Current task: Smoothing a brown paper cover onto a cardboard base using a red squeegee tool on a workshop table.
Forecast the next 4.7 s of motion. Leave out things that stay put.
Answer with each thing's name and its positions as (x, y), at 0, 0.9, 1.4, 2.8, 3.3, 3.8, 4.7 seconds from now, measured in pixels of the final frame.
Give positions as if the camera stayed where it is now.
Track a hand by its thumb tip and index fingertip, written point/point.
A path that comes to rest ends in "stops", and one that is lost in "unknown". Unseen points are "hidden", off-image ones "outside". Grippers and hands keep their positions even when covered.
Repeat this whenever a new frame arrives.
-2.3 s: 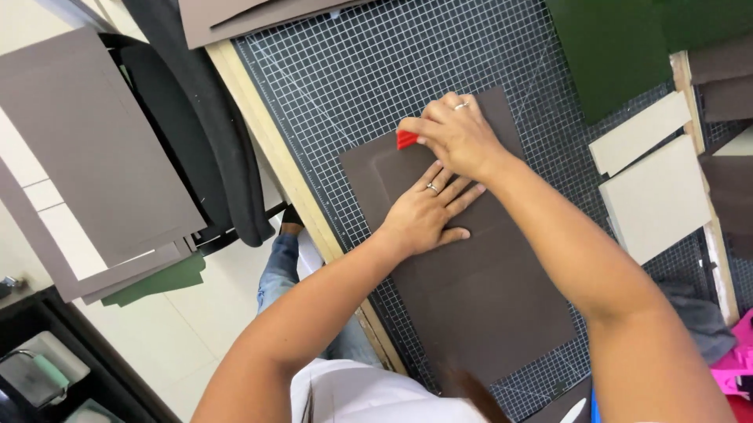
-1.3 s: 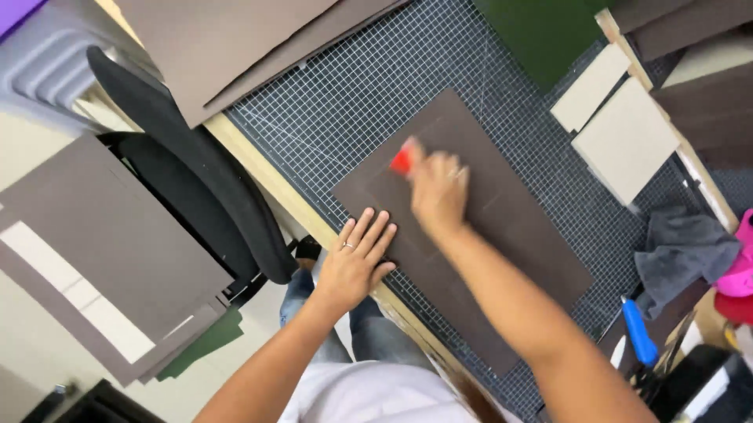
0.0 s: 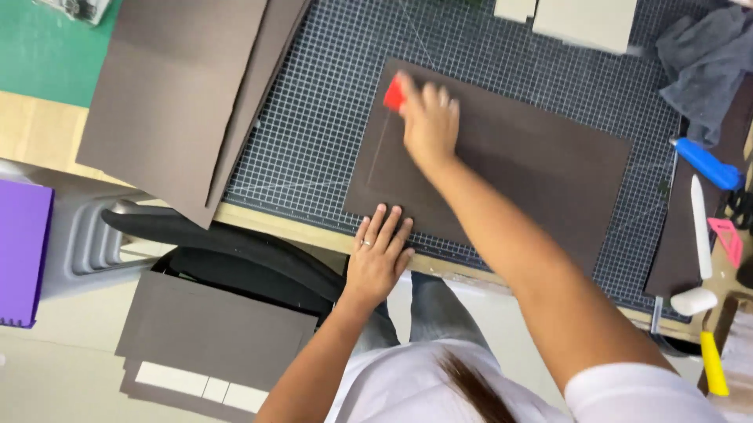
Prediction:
red squeegee: (397, 95) (433, 90) (429, 125) (476, 207) (470, 210) (455, 201) (508, 193)
left hand: (412, 249)/(410, 220) (415, 248)/(414, 221) (415, 249)/(414, 220) (465, 263)/(471, 235) (463, 262)/(471, 235) (465, 258)/(472, 238) (491, 250)/(497, 234)
right hand: (404, 105)/(402, 74) (436, 104)/(440, 73) (432, 139)/(435, 110) (485, 213)/(474, 198) (484, 209)/(465, 201) (466, 194)/(445, 197) (519, 201)/(510, 182)

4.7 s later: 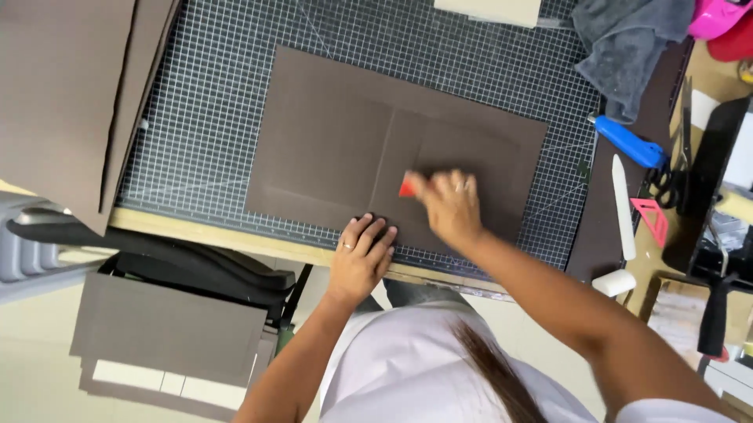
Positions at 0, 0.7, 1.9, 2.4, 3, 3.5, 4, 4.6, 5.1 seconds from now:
red squeegee: (409, 187) (418, 162) (420, 176) (409, 212) (403, 198) (394, 162) (404, 80) (360, 77) (328, 79)
brown paper-covered board: (397, 162) (397, 162) (397, 162) (397, 162) (383, 144) stops
left hand: (392, 246)/(396, 229) (391, 247)/(395, 229) (390, 249)/(395, 231) (391, 248)/(396, 228) (391, 246)/(396, 225) (403, 231)/(406, 208) (404, 184)/(394, 141) (400, 180)/(392, 138) (402, 189)/(395, 145)
right hand: (421, 194)/(410, 176) (426, 173)/(418, 153) (425, 186)/(423, 163) (418, 221)/(409, 201) (416, 202)/(400, 188) (405, 168)/(395, 153) (413, 82)/(405, 69) (370, 83)/(357, 63) (337, 88)/(320, 62)

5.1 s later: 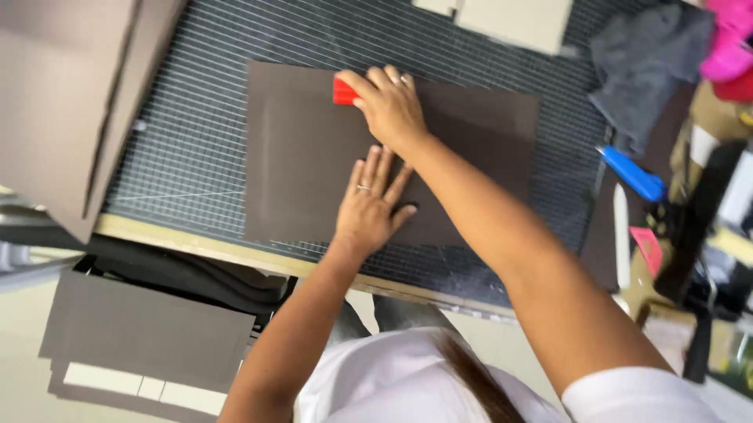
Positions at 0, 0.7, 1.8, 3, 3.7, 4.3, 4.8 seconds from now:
red squeegee: (346, 92) (481, 137) (470, 191) (419, 179) (382, 159) (407, 203) (409, 181)
brown paper-covered board: (391, 159) (396, 159) (390, 168) (382, 165) (381, 169) stops
left hand: (414, 209)/(409, 164) (424, 215)/(411, 165) (412, 218)/(407, 173) (387, 259)/(389, 215) (384, 268)/(389, 225) (394, 282)/(401, 244) (391, 283)/(399, 247)
right hand: (353, 101)/(339, 74) (489, 147)/(491, 123) (471, 203)/(479, 178) (418, 189)/(426, 163) (389, 166)/(382, 144) (414, 210)/(409, 188) (418, 189)/(415, 168)

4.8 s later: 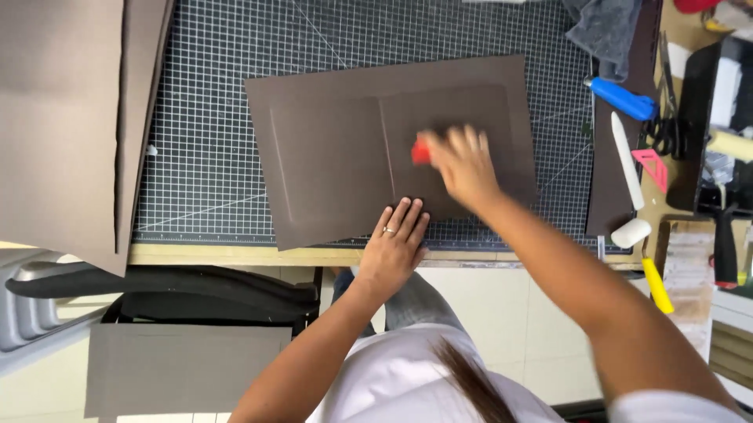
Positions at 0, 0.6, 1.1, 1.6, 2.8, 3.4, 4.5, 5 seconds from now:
red squeegee: (422, 150) (425, 190) (389, 124) (399, 160) (335, 161) (338, 195) (281, 154) (300, 215)
left hand: (427, 251)/(427, 215) (407, 235)/(408, 208) (336, 209)/(326, 178) (350, 213)/(345, 182) (374, 260)/(369, 223) (373, 260)/(369, 224) (358, 266)/(356, 232) (362, 267)/(356, 242)
right hand: (433, 156)/(426, 136) (436, 196)/(424, 179) (402, 129)/(389, 108) (407, 166)/(400, 150) (345, 166)/(330, 149) (348, 198)/(334, 184) (295, 161)/(280, 134) (311, 218)/(294, 206)

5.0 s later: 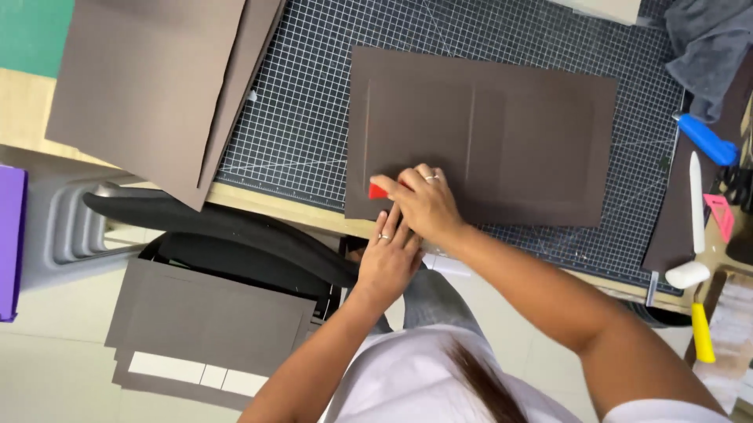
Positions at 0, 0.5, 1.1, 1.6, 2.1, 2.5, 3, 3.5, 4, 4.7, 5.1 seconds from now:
red squeegee: (379, 189) (410, 181) (514, 132) (492, 77) (467, 80) (476, 126) (476, 97) (511, 143) (492, 122) (516, 160) (492, 210)
brown paper-covered board: (480, 142) (480, 142) (483, 143) (478, 145) (475, 142) (481, 139) (477, 142) (482, 145) (485, 150) (501, 189) (511, 186)
left hand: (424, 253)/(423, 227) (422, 256)/(427, 218) (394, 171)/(371, 136) (480, 195)/(484, 159) (477, 193)/(476, 152) (383, 161)/(350, 117) (395, 177)/(362, 129) (396, 158)/(352, 122) (393, 188)/(375, 163) (420, 251)/(403, 242) (470, 203)/(448, 200)
right hand: (388, 194)/(377, 179) (420, 189)/(411, 168) (511, 143)/(527, 117) (500, 80)/(496, 64) (470, 87)/(463, 65) (487, 138)/(487, 112) (481, 107)/(484, 81) (508, 153)/(523, 130) (487, 133)/(500, 104) (512, 170)/(526, 139) (489, 216)/(502, 219)

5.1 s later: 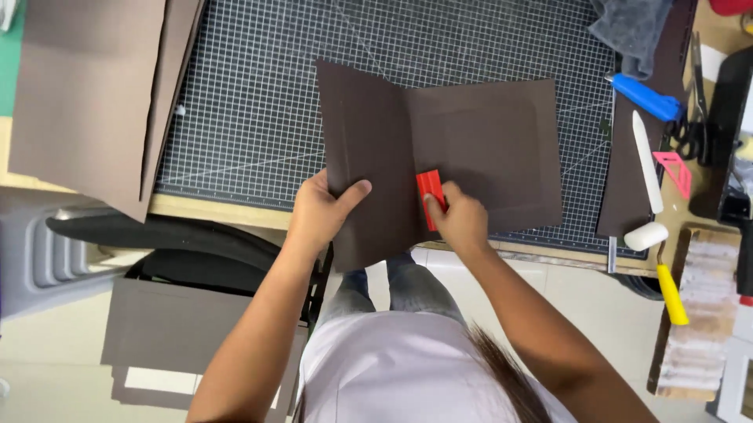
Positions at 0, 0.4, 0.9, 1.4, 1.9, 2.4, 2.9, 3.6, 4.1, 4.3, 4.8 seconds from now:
red squeegee: (431, 193) (422, 158) (421, 169) (417, 110) (462, 182) (423, 184) (420, 137) (474, 182) (430, 174) (440, 197) (466, 203)
brown paper-covered board: (428, 165) (425, 159) (419, 162) (421, 165) (422, 160) (423, 155) (422, 153) (429, 154) (429, 166) (425, 188) (457, 171)
left hand: (373, 183)/(360, 183) (370, 182)/(360, 186) (354, 182)/(347, 186) (348, 185)/(339, 190) (337, 174)/(316, 159) (390, 204)/(392, 174) (391, 204)/(392, 173) (341, 175)/(305, 144) (307, 241)/(296, 238) (317, 248)/(319, 250) (367, 198)/(359, 201)
right hand: (427, 199)/(443, 201) (418, 167)/(429, 177) (417, 181)/(431, 192) (414, 122)/(425, 129) (467, 195)/(473, 176) (432, 191)/(424, 174) (430, 150)/(426, 126) (471, 181)/(480, 179) (432, 177)/(435, 147) (437, 198)/(435, 170) (461, 200)/(473, 210)

